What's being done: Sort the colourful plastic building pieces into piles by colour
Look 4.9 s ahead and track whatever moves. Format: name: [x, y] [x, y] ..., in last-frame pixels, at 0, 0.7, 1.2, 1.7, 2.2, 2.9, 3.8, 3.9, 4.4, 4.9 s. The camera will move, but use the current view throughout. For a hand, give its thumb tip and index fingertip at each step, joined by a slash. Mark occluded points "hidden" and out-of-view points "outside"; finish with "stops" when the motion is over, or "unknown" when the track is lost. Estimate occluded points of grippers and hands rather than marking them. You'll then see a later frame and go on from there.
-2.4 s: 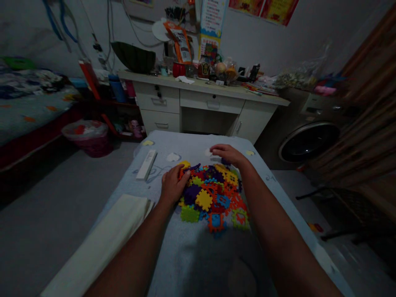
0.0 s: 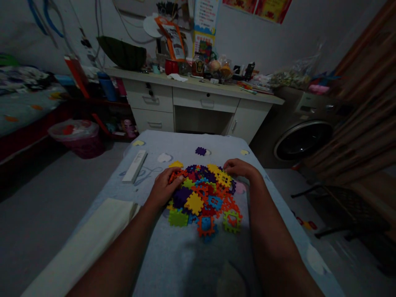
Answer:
solid yellow square piece: [213, 169] [212, 169] [218, 158] [235, 153] [234, 152] stops
solid green square piece: hidden hidden [228, 175] [228, 175] [228, 175] [228, 175] [229, 173] [233, 166] [243, 171] [242, 173]
left hand: [182, 176]/[181, 170] [180, 174]/[180, 169] [174, 175]/[180, 170] [175, 174]/[180, 171] [176, 174]/[180, 171] stops
right hand: [226, 172]/[224, 171] [217, 170]/[209, 165] [223, 157]/[224, 155] [236, 157]/[238, 153] [238, 162]/[235, 155] [236, 161]/[232, 155] [233, 168]/[231, 167] [238, 163]/[238, 162] [248, 168]/[245, 168] [237, 169]/[235, 167]

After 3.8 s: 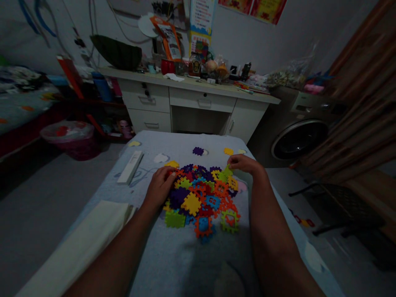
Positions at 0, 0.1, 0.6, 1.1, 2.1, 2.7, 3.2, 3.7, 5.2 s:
solid green square piece: [226, 172] [231, 165] [241, 170] [240, 172] [240, 165] [240, 171] stops
purple toothed piece: hidden hidden hidden hidden [213, 169] [213, 169] [213, 169] [213, 166] [198, 152]
right hand: [230, 168]/[229, 167] [235, 163]/[235, 162] [245, 167]/[243, 167] [234, 169]/[233, 166] [242, 159]/[242, 158] [237, 166]/[235, 165] [221, 169]/[218, 171] [218, 165]/[218, 163] [221, 179]/[217, 172]

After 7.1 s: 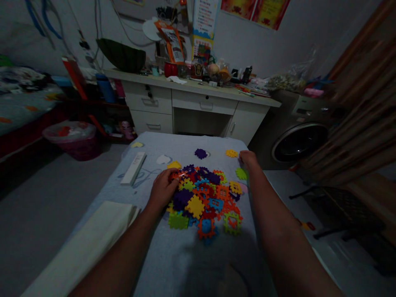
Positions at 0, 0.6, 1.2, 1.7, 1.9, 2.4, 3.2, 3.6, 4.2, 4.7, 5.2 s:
yellow frame piece: [235, 188] [234, 186] [237, 184] [237, 156] [237, 154] stops
green frame piece: [218, 175] [218, 175] [218, 175] [218, 175] [218, 175] [218, 175] [221, 174] [234, 165] [242, 173] [240, 170] [239, 169]
right hand: [236, 155]/[237, 154] [238, 190]/[234, 185] [239, 182]/[240, 178] [240, 156]/[244, 155] [239, 155]/[241, 155] [240, 157]/[242, 155] [225, 176]/[222, 174] [238, 163]/[239, 161] [244, 171]/[247, 168] [239, 179]/[242, 164] [238, 170]/[241, 161]

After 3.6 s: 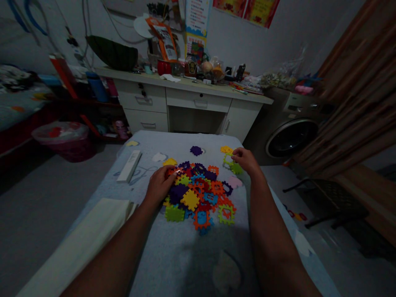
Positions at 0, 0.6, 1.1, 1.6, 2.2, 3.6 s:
green frame piece: [228, 161] [236, 168] [235, 165] [234, 164] [232, 166] [231, 162]
right hand: [231, 158]/[232, 156] [238, 166]/[241, 163] [233, 173]/[236, 160] [232, 165]/[235, 157] [223, 154]/[226, 156] [233, 167]/[233, 160]

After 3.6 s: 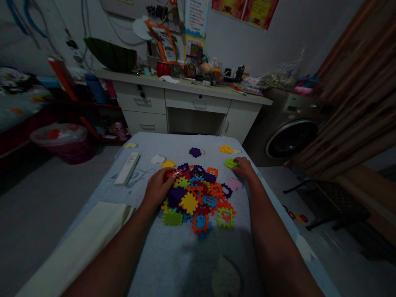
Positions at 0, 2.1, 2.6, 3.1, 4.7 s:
orange square piece: [212, 172] [222, 161] [246, 171] [242, 180] hidden
right hand: [232, 168]/[233, 162] [224, 162]/[222, 164] [246, 168]/[245, 170] [240, 183]/[242, 176] [233, 175]/[234, 172]

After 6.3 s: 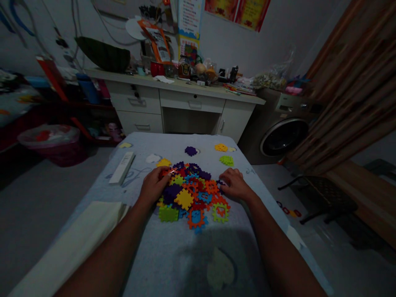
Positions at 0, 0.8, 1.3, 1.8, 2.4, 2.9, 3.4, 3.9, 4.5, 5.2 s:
purple open frame piece: [222, 184] [211, 160] [197, 146] [194, 149] [194, 149] hidden hidden hidden hidden hidden
purple toothed piece: hidden [205, 175] [205, 175] [205, 175] [206, 162] [196, 150] stops
purple cut-out piece: hidden [194, 168] [194, 168] [194, 168] [194, 168] [194, 168] [193, 168] [196, 159] [184, 151] [183, 152]
right hand: [222, 186]/[220, 181] [215, 160]/[214, 158] [201, 150]/[199, 149] [205, 160]/[202, 159] [206, 168]/[207, 161] [199, 154]/[200, 150] [200, 173]/[194, 166] [200, 159]/[199, 159] [186, 152]/[186, 148] [195, 170]/[190, 169]

